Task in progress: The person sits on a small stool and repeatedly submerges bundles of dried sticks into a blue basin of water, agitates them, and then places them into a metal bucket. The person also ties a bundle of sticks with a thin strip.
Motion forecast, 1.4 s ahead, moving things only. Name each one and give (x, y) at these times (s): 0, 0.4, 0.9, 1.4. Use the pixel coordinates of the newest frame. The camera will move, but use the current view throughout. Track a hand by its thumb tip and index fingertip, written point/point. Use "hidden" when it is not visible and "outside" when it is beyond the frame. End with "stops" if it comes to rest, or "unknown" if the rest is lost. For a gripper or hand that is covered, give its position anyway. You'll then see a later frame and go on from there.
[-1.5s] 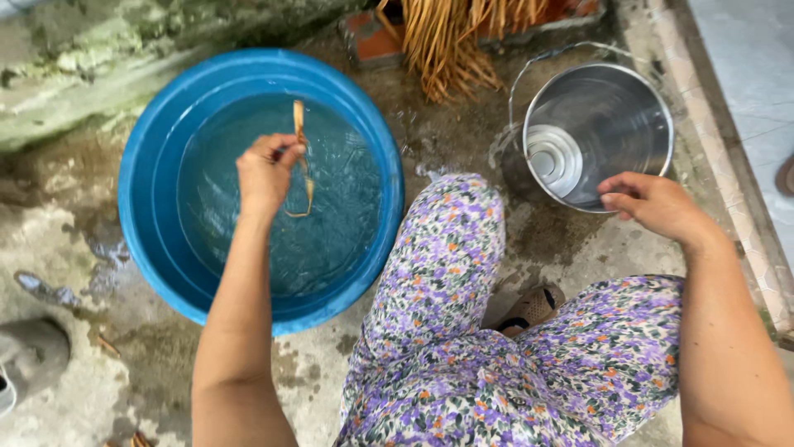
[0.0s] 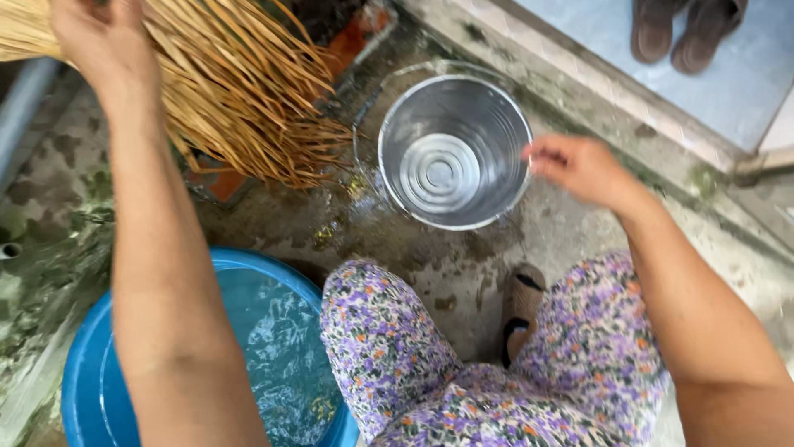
shiny metal bucket: (454, 151) (454, 151) (466, 153) (709, 217)
left hand: outside (428, 163)/(424, 133) (414, 157)/(416, 144) (439, 142)/(445, 132)
right hand: (533, 170)/(528, 157) (520, 159)/(524, 164) (508, 178)/(503, 183) (653, 270)/(639, 268)

